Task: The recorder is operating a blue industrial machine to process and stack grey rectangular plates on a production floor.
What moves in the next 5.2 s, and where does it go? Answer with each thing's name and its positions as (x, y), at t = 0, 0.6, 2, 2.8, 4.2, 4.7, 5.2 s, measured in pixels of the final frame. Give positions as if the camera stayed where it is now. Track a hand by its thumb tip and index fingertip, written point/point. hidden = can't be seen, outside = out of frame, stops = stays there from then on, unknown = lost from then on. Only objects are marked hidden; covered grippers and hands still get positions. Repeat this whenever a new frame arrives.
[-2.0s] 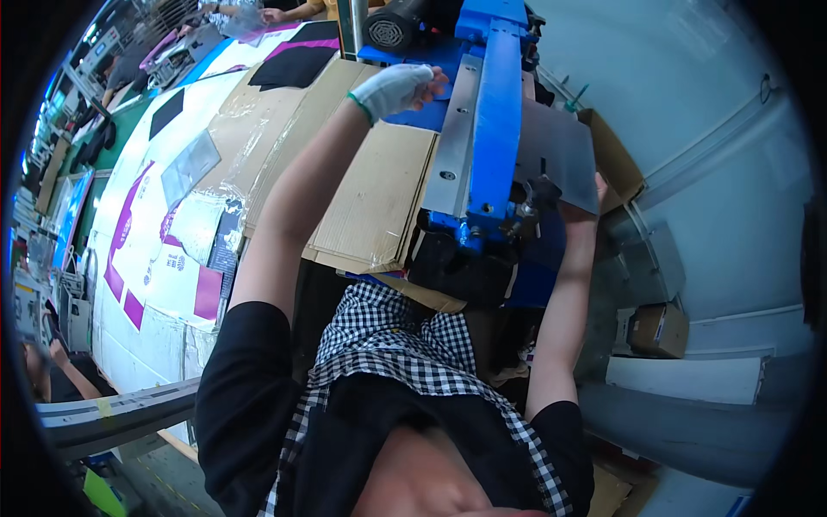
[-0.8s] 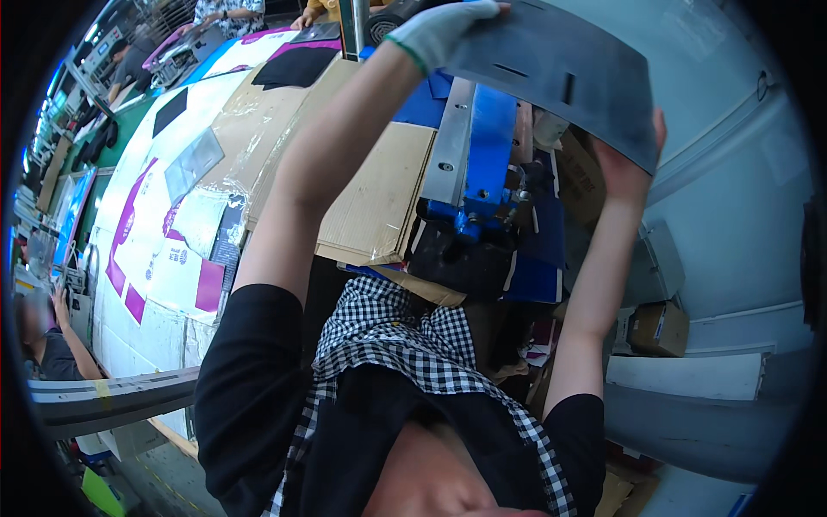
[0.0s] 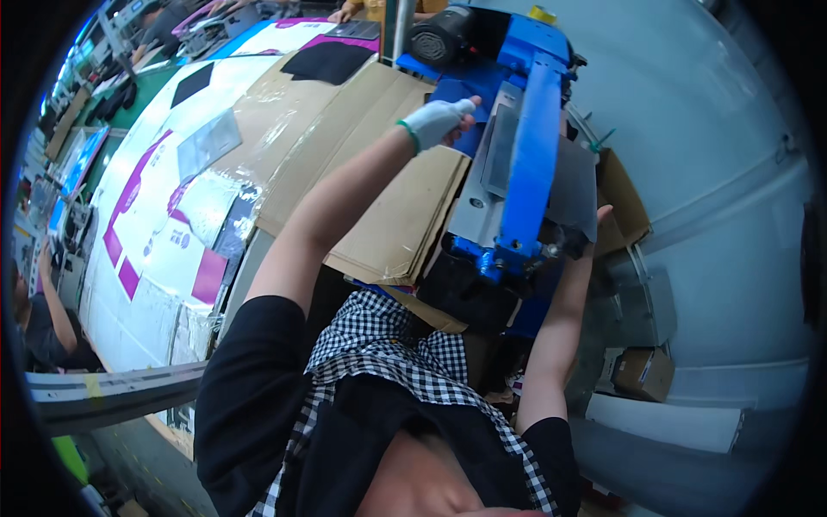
grey rectangular slotted plate: (543, 171) (430, 126) (110, 275) stops
grey rectangular slotted plate: (209, 145) (209, 145) (209, 145) (209, 145) (320, 131) (626, 180) (606, 201)
left hand: (475, 97)/(473, 125) (385, 78)/(392, 81) (426, 195)/(428, 207) (402, 195)/(409, 206) (306, 102)/(295, 105) (566, 84)/(573, 90) (519, 84)/(504, 102)
right hand: (606, 202)/(581, 177) (558, 197)/(561, 155) (555, 205)/(554, 189) (555, 200)/(556, 184) (618, 191)/(605, 162) (681, 213)/(658, 192) (648, 225)/(638, 208)

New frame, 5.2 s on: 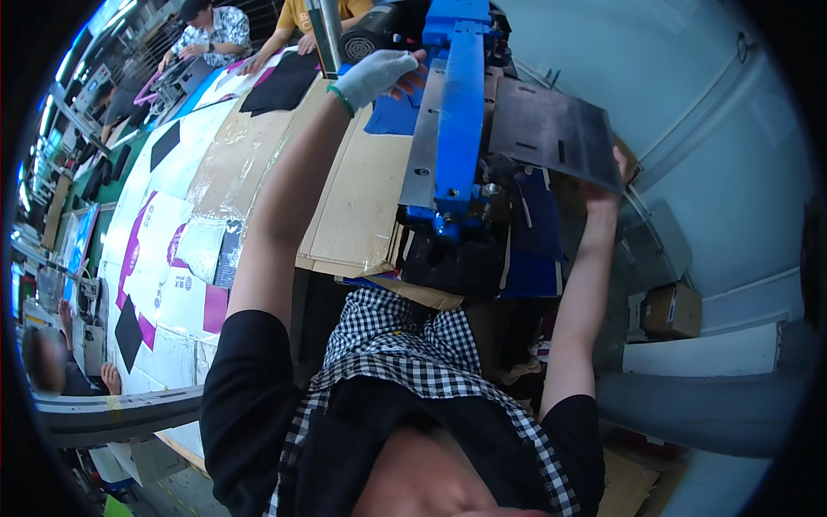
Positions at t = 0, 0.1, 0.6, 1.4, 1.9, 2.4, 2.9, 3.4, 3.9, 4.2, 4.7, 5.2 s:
grey rectangular slotted plate: (553, 133) (534, 135) (433, 119) (478, 55) (544, 133) (433, 109) (298, 101) (92, 272) (125, 301) stops
grey rectangular slotted plate: hidden hidden hidden hidden (199, 183) (199, 183) (199, 183) (199, 183) (199, 183) (201, 177) (210, 144) (210, 144)
left hand: (428, 53)/(424, 76) (413, 61)/(416, 85) (395, 94)/(400, 108) (454, 11)/(475, 22) (418, 64)/(431, 76) (405, 83)/(414, 100) (244, 89)/(248, 93) (102, 230)/(93, 243) (195, 204)/(195, 211) (193, 199)/(194, 207) (315, 148)/(330, 146) (388, 186)/(398, 194)
right hand: (614, 148)/(599, 135) (594, 145)/(576, 134) (552, 133)/(535, 138) (610, 92)/(580, 74) (608, 155)/(592, 141) (565, 139)/(534, 137) (451, 137)/(458, 109) (477, 142)/(478, 119) (502, 130)/(508, 116) (501, 138)/(506, 120) (490, 130)/(495, 116) (470, 130)/(474, 119)

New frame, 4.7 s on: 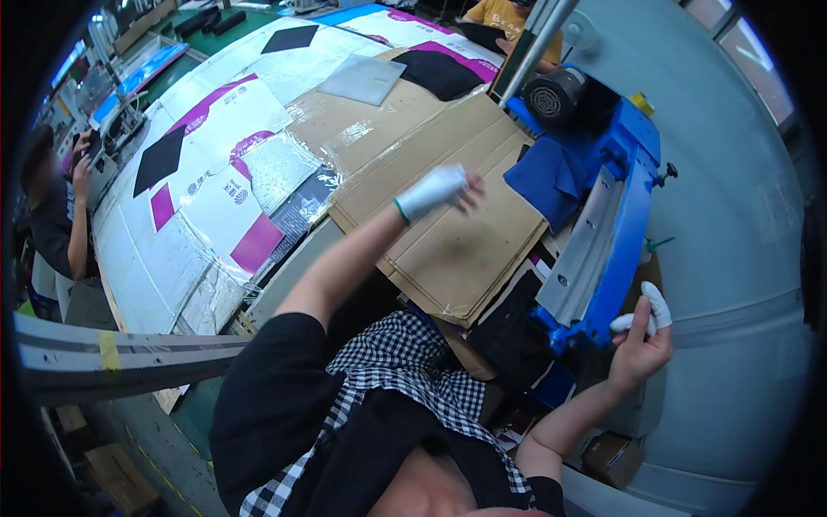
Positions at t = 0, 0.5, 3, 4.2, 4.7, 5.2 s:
grey rectangular slotted plate: (362, 80) (362, 80) (362, 80) (418, 141) (439, 157) (528, 165)
left hand: (468, 170)/(479, 176) (497, 244)/(497, 254) (498, 239)/(498, 252) (376, 101)/(372, 108) (422, 102)/(415, 108) (496, 90)/(483, 88)
right hand: (642, 300)/(648, 288) (639, 298)/(640, 285) (642, 297)/(643, 284) (659, 317)/(662, 304) (649, 310)/(658, 296) (678, 302)/(674, 287)

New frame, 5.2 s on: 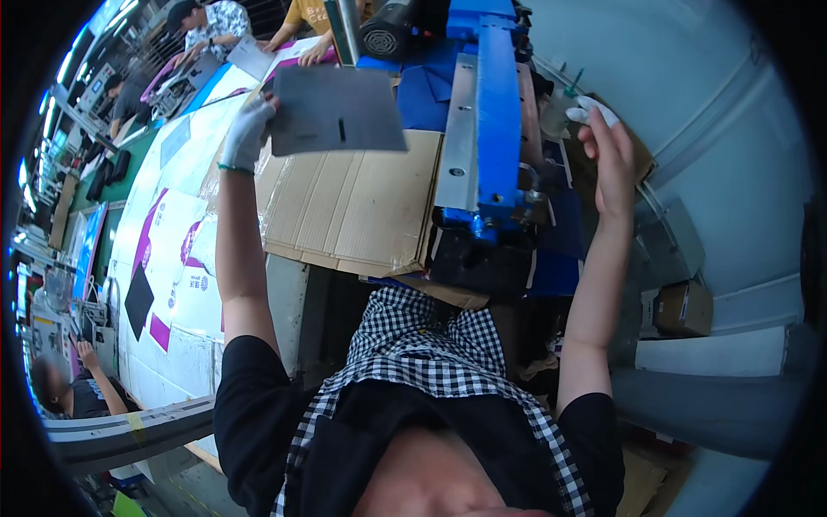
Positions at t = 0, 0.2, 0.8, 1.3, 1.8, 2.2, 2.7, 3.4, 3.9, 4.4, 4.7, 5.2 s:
grey rectangular slotted plate: (336, 110) (449, 39) (591, 124) (499, 119) (402, 98) (515, 57) (576, 126) (458, 105) (189, 116) (191, 109) stops
left hand: (293, 76)/(292, 80) (351, 26)/(348, 32) (437, 25)/(447, 48) (433, 83)/(432, 103) (347, 64)/(347, 77) (444, 15)/(453, 22) (436, 44)/(453, 66) (408, 84)/(415, 94) (161, 131)/(165, 137) (280, 102)/(271, 110) (408, 185)/(411, 199) (407, 188)/(413, 201)
right hand: (591, 111)/(581, 102) (600, 102)/(578, 96) (647, 145)/(634, 130) (581, 132)/(562, 133) (586, 123)/(570, 123) (629, 89)/(593, 71) (635, 146)/(615, 129) (607, 122)/(561, 113) (498, 177)/(508, 129) (508, 169)/(521, 135) (510, 150)/(522, 125) (510, 145)/(520, 123)

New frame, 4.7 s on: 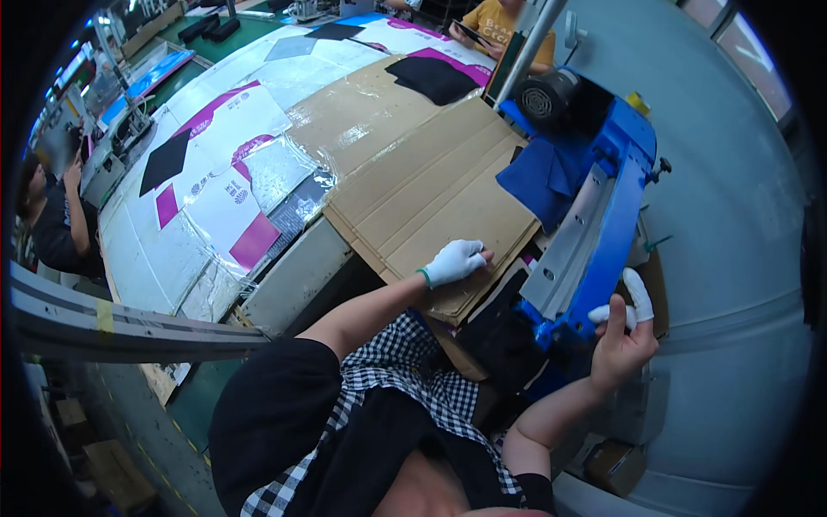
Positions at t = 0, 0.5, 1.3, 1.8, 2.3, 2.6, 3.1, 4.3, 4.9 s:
grey rectangular slotted plate: hidden hidden (412, 115) (412, 115) (403, 107) (418, 97) (677, 215) (586, 242) (562, 156)
left hand: (488, 246)/(479, 257) (484, 248)/(480, 261) (482, 246)/(481, 261) (357, 114)/(356, 117) (370, 104)/(374, 115) (394, 79)/(398, 86) (601, 123)/(603, 120) (562, 181)/(548, 193) (515, 81)/(508, 96)
right hand: (612, 298)/(628, 281) (615, 294)/(628, 279) (625, 292)/(637, 277) (633, 298)/(649, 284) (643, 319)/(660, 304) (639, 308)/(658, 293) (713, 309)/(690, 280) (643, 298)/(629, 288) (672, 289)/(661, 276)

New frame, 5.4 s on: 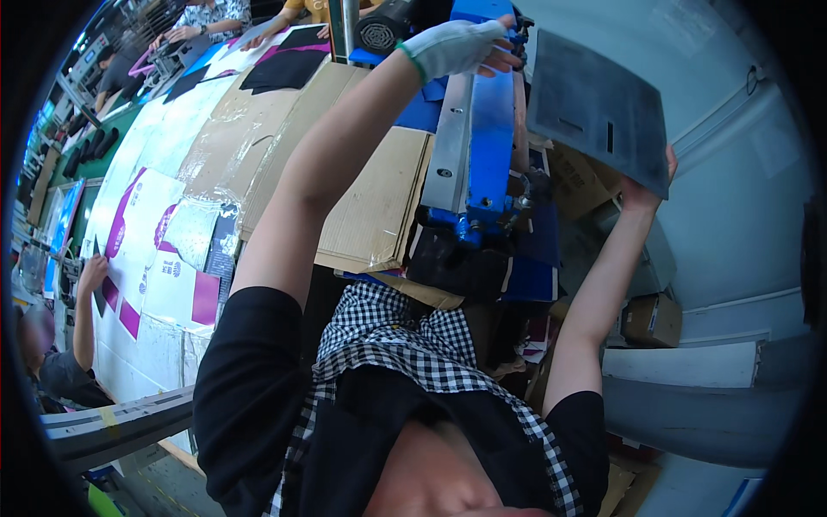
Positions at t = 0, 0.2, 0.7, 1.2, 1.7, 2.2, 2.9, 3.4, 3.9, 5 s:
grey rectangular slotted plate: (598, 110) (578, 132) (469, 116) (397, 95) (78, 200) (112, 267) (112, 267) (112, 267) hidden hidden
grey rectangular slotted plate: hidden hidden (240, 129) (240, 129) (240, 129) (238, 127) (230, 123) (214, 125) hidden hidden
left hand: (503, 22)/(508, 52) (450, 31)/(468, 60) (435, 87)/(435, 105) (346, 75)/(346, 81) (95, 187)/(85, 194) (272, 133)/(262, 125) (260, 118)/(256, 110) (305, 34)/(319, 25) (644, 170)/(666, 146) (580, 180)/(585, 127)
right hand: (665, 149)/(648, 128) (638, 156)/(622, 141) (590, 150)/(551, 140) (595, 125)/(567, 109) (520, 152)/(525, 121) (531, 144)/(546, 111) (551, 148)/(571, 118) (507, 138)/(534, 107) (634, 241)/(684, 212) (567, 369)/(577, 362)

